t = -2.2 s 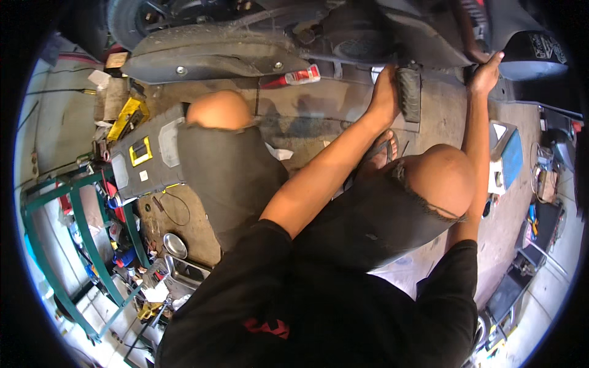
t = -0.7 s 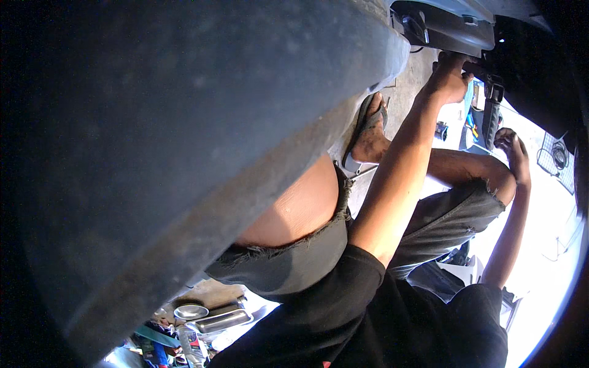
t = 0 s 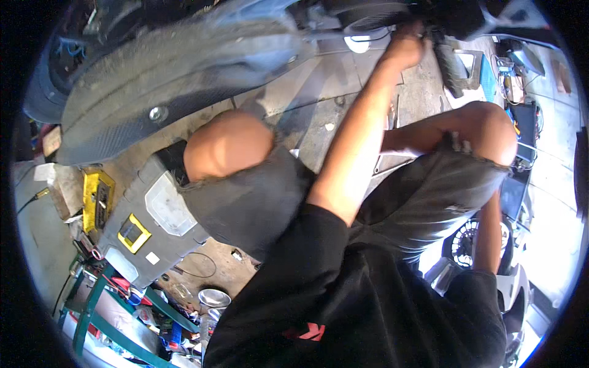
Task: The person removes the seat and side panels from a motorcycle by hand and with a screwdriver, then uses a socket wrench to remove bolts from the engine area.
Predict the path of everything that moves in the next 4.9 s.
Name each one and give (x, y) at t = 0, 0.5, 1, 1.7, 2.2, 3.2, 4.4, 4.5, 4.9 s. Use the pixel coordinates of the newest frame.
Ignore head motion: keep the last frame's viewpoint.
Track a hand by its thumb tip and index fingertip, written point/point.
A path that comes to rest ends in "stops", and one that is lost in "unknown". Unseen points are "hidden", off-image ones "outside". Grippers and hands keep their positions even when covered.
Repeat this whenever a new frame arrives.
dark-handled screwdriver: hidden hidden (521, 187) (398, 71) (398, 71) (397, 70) (397, 69) (416, 80) (403, 73)
left hand: (432, 43)/(433, 30) (416, 30)/(405, 29) (401, 29)/(404, 15) (401, 26)/(403, 25) (410, 29)/(415, 27) (404, 29)/(404, 25) (390, 25)/(396, 26) (399, 26)/(407, 27) (394, 27)/(404, 28)
right hand: (496, 136)/(493, 131) (471, 154)/(471, 149) (503, 179)/(507, 173) (384, 81)/(379, 76) (388, 78)/(385, 75) (385, 79)/(386, 71) (404, 59)/(389, 50) (418, 80)/(402, 55) (394, 84)/(391, 61)

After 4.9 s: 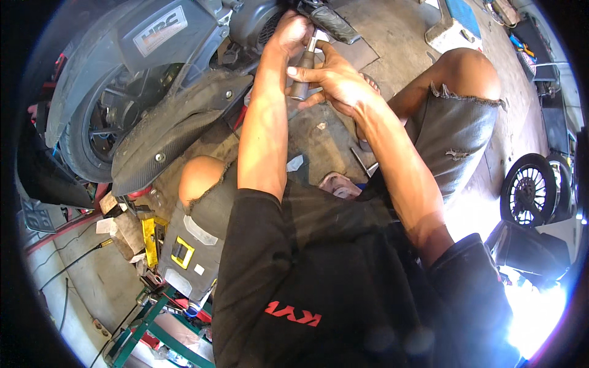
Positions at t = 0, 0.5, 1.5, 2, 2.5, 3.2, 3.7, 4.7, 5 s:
dark-handled screwdriver: (308, 55) (310, 56) (308, 59) (302, 58) (307, 57) (311, 56) (306, 64) stops
left hand: (308, 18)/(315, 12) (318, 8)/(323, 1) (311, 14)/(319, 3) (306, 19)/(316, 8) (303, 21)/(314, 10) (298, 26)/(299, 29) (299, 23)/(306, 15) (299, 31)/(304, 13) (304, 25)/(311, 13)
right hand: (292, 72)/(303, 51) (315, 72)/(293, 71) (297, 77)/(295, 71) (299, 78)/(291, 65) (307, 81)/(289, 67) (296, 86)/(281, 72) (307, 90)/(292, 76) (297, 79)/(290, 76) (303, 92)/(292, 77)

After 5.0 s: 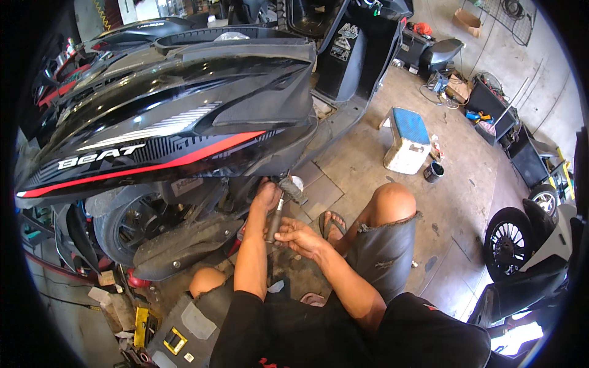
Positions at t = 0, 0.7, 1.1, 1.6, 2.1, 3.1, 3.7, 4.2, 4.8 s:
dark-handled screwdriver: (277, 214) (280, 216) (286, 214) (282, 215) (284, 216) (280, 215) (279, 212) (283, 205) (308, 250)
left hand: (280, 180)/(285, 169) (283, 174)/(288, 169) (286, 172)/(290, 168) (285, 168)/(290, 164) (288, 177)/(291, 170) (283, 170)/(290, 166) (281, 166)/(289, 164) (285, 175)/(293, 172) (286, 167)/(286, 166)
right hand: (276, 234)/(270, 223) (281, 238)/(272, 222) (277, 232)/(276, 224) (279, 231)/(277, 222) (279, 227)/(278, 224) (277, 228)/(276, 224) (278, 225)/(273, 222) (291, 207)/(278, 206) (306, 261)/(304, 260)

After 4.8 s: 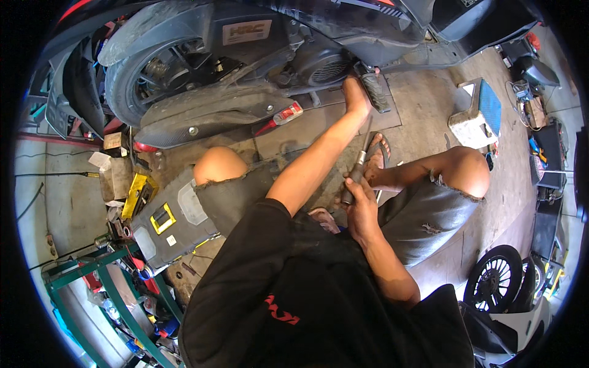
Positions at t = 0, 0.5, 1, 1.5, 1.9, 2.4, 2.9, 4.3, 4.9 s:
dark-handled screwdriver: (358, 167) (354, 159) (350, 115) stops
right hand: (350, 179)/(346, 176) (349, 169)/(340, 164) (344, 125)/(334, 125) (341, 117)/(336, 120) (340, 117)/(333, 120) (343, 118)/(334, 111) (340, 126)/(328, 113) (350, 126)/(335, 108) (352, 123)/(335, 107)

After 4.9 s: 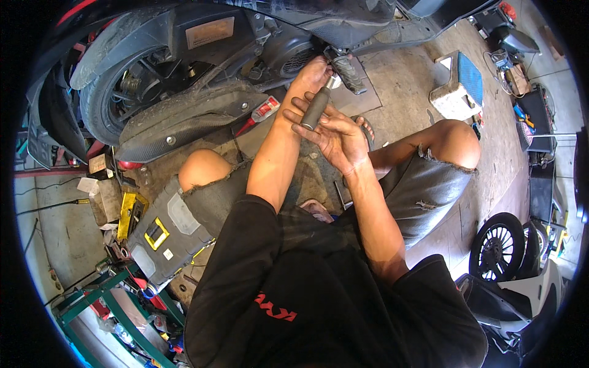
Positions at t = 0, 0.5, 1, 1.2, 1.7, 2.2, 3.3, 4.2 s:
dark-handled screwdriver: (322, 96) (327, 121) (343, 144) (347, 148) (488, 171) hidden (389, 156) (389, 156)
black side panel with red stripe: (299, 7) (299, 7) (299, 7) (299, 7) (299, 7) (299, 7) (299, 7) outside
left hand: (335, 53)/(348, 54) (340, 48)/(348, 51) (349, 51)/(348, 52) (341, 52)/(342, 52) (362, 96)/(360, 95) (363, 138)/(363, 137) (324, 82)/(324, 80) (334, 58)/(321, 49)
right hand: (328, 108)/(309, 95) (310, 141)/(309, 138) (321, 171)/(326, 169) (327, 183)/(332, 182) (456, 173)/(466, 165) (375, 176)/(384, 171) (427, 39)/(430, 36) (396, 2)/(379, 11)

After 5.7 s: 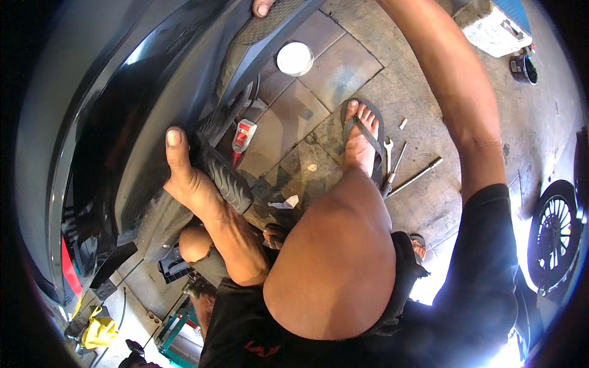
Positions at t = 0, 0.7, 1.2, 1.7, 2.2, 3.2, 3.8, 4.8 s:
black side panel with red stripe: (97, 129) (98, 129) (144, 137) (118, 141) (132, 171) (127, 291) (66, 302) (96, 298)
left hand: (164, 121)/(169, 102) (146, 159)/(157, 120) (177, 174)/(184, 138) (121, 245)/(120, 204) (192, 178)/(177, 169) (239, 264)/(245, 249) (117, 357)/(114, 349) unknown
right hand: (260, 13)/outside (253, 7)/outside outside unknown

